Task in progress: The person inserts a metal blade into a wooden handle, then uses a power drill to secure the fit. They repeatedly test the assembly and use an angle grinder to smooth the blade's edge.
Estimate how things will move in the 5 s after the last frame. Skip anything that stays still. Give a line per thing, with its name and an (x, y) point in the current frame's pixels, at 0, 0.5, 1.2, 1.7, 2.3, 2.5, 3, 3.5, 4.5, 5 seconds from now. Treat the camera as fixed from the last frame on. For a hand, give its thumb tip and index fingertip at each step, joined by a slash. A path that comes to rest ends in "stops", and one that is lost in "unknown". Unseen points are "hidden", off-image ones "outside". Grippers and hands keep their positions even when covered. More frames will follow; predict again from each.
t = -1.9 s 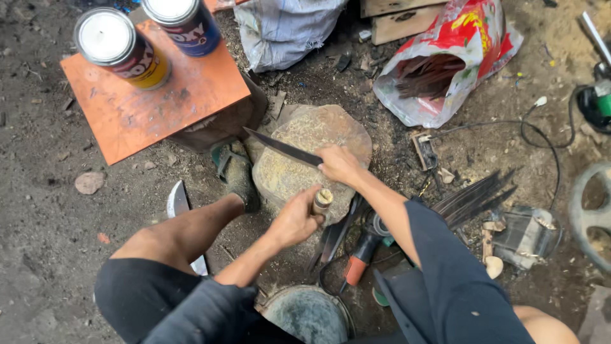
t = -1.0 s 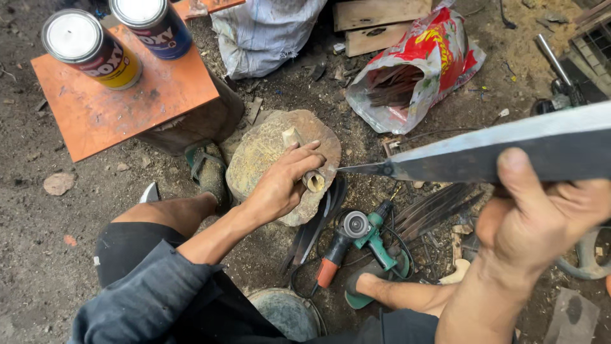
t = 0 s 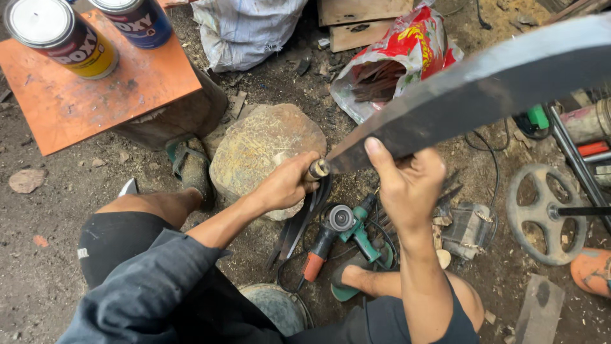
long curved steel blade: (477, 96) (389, 91) (377, 97) (382, 93) (378, 85) (379, 80) (314, 15) (268, 18) (247, 35) (238, 6)
curved wooden handle with metal ferrule: (304, 168) (302, 172) (311, 173) (306, 171) (307, 164) (303, 156) (306, 147) (300, 181) (295, 153) (294, 159)
left hand: (317, 186)/(319, 168) (308, 180)/(318, 172) (325, 168)/(325, 159) (323, 180)/(324, 164) (323, 173)/(326, 158) (324, 178)/(318, 159) (311, 70)/(311, 67) (227, 5)/(267, 22) (233, 29)/(259, 47) (269, 20)/(262, 39)
right hand: (373, 144)/(380, 132) (334, 130)/(345, 140) (329, 126)/(337, 125) (335, 131)/(348, 150) (333, 130)/(346, 142) (330, 136)/(342, 147) (313, 155)/(334, 118) (306, 168)/(287, 158) (319, 178)/(287, 128) (275, 187)/(275, 170)

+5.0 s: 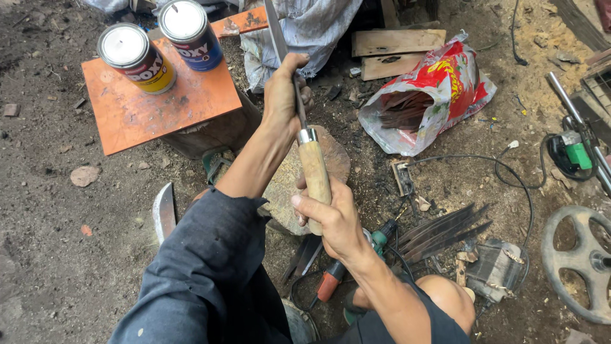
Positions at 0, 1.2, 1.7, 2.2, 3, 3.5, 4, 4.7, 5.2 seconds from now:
long curved steel blade: (280, 46) (297, 44) (294, 57) (286, 63) (284, 62) (264, 57) (258, 63) (295, 50) (311, 58)
curved wooden handle with metal ferrule: (315, 177) (316, 177) (312, 183) (321, 180) (318, 178) (327, 190) (321, 198) (331, 187) (338, 199)
left hand: (304, 57)/(298, 73) (266, 28)/(324, 51) (268, 31)/(328, 61) (256, 52)/(317, 65) (263, 48)/(307, 61) (258, 37)/(279, 61) (243, 31)/(272, 58) (306, 66)/(320, 81) (323, 79)/(317, 67)
right hand: (296, 201)/(298, 186) (311, 202)/(321, 166) (314, 192)/(324, 160) (373, 174)/(322, 172) (325, 208)/(330, 167) (316, 210)/(322, 194) (312, 210)/(325, 198) (312, 188)/(325, 180) (347, 172)/(329, 174)

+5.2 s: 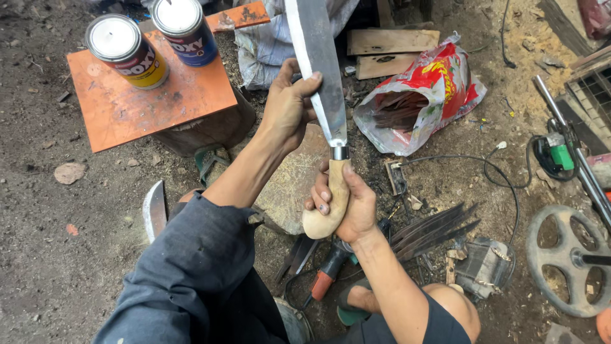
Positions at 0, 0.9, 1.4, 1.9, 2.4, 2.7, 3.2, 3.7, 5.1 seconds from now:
long curved steel blade: (315, 53) (305, 61) (319, 102) (311, 155) (302, 167) stops
curved wooden handle with metal ferrule: (334, 196) (328, 204) (368, 164) (347, 168) (321, 119) (318, 110) (310, 88) (271, 58) (294, 50)
green power drill: (368, 241) (368, 241) (368, 241) (368, 241) (365, 241) (371, 236) (432, 194) (362, 209) (361, 179)
left hand: (319, 75)/(313, 62) (293, 44)/(326, 72) (312, 110)/(306, 113) (328, 157)/(322, 157) (333, 101)/(320, 102) (327, 91)/(324, 97) (319, 75)/(307, 75) (282, 44)/(266, 41) (307, 44)/(291, 24)
right hand: (343, 169)/(325, 171) (310, 199)/(312, 191) (352, 169)/(360, 167) (336, 175)/(357, 161) (359, 263)/(373, 246) (372, 255)/(383, 244) (402, 223)/(411, 197) (347, 235)/(352, 223) (329, 212)/(331, 195)

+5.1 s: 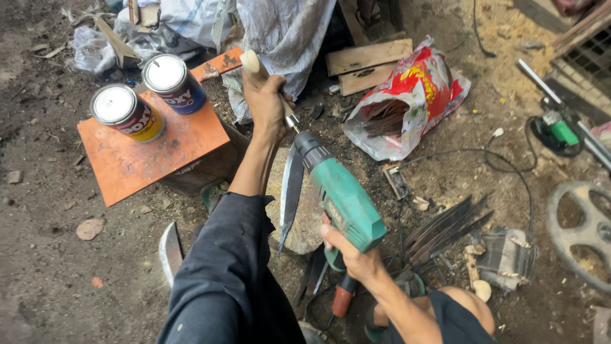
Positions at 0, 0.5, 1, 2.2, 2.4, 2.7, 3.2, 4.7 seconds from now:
curved wooden handle with metal ferrule: (270, 88) (265, 93) (267, 93) (255, 98) (250, 101) (255, 103) (246, 97) (241, 97)
green power drill: (341, 196) (332, 192) (326, 195) (321, 198) (319, 208) (318, 200) (320, 200) (302, 219)
left hand: (280, 81)/(263, 67) (275, 78)/(269, 81) (261, 73)/(274, 82) (239, 68)/(252, 84) (233, 68)/(247, 74) (249, 68)/(256, 82) (232, 71)/(241, 81) (240, 68)/(245, 81)
right hand: (323, 232)/(324, 216) (315, 226)/(315, 213) (316, 224)/(321, 219) (308, 233)/(310, 213) (307, 239)/(311, 222) (307, 235)/(309, 211) (306, 235)/(306, 222) (313, 237)/(297, 236)

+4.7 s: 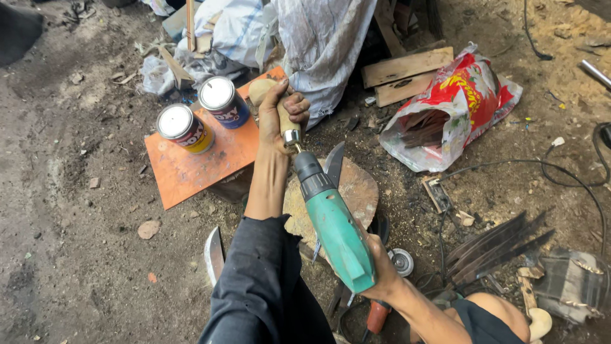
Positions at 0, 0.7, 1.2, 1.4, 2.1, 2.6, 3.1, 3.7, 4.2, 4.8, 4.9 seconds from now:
curved wooden handle with metal ferrule: (282, 110) (293, 114) (292, 109) (298, 116) (292, 115) (292, 118) (295, 112) (290, 116) (307, 151) (307, 158) (309, 159)
green power drill: (334, 227) (332, 224) (348, 219) (353, 218) (351, 220) (351, 218) (357, 210) (426, 225) (401, 247) (395, 257) (391, 250)
left hand: (282, 84)/(286, 95) (290, 87)/(293, 104) (304, 85)/(296, 86) (309, 97)/(297, 92) (301, 100)/(288, 96) (300, 103)/(286, 98) (303, 100)/(289, 92) (293, 99)/(283, 93) (304, 125)/(303, 119) (303, 135)/(309, 140) (306, 137)/(311, 142)
right hand: (345, 247)/(329, 245) (330, 267)/(345, 209) (339, 252)/(342, 222) (338, 249)/(343, 232) (336, 257)/(340, 241) (335, 255)/(338, 240) (338, 250)/(341, 237) (404, 257)/(406, 236) (407, 270)/(417, 242) (389, 277)/(404, 261) (381, 246)/(395, 234)

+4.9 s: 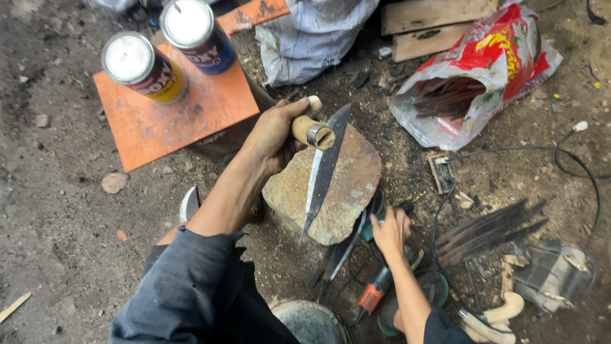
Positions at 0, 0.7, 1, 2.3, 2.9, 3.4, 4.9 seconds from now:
long curved steel blade: (323, 167) (327, 170) (329, 168) (600, 214) (605, 166) (439, 107) (344, 40)
curved wooden handle with metal ferrule: (306, 128) (290, 140) (294, 143) (380, 163) (354, 186) (368, 190) (339, 186)
green power drill: (382, 222) (391, 233) stops
left hand: (304, 100)/(310, 105) (292, 105)/(303, 96) (295, 115)/(308, 109) (394, 169)/(381, 141) (404, 212)/(388, 192) (392, 203)/(380, 182) (325, 33)/(339, 61)
right hand: (372, 217)/(388, 205) (316, 183)/(343, 170) (318, 186)/(350, 174) (494, 183)/(504, 170) (458, 178)/(458, 158) (397, 158)/(403, 163) (352, 199)/(325, 179)

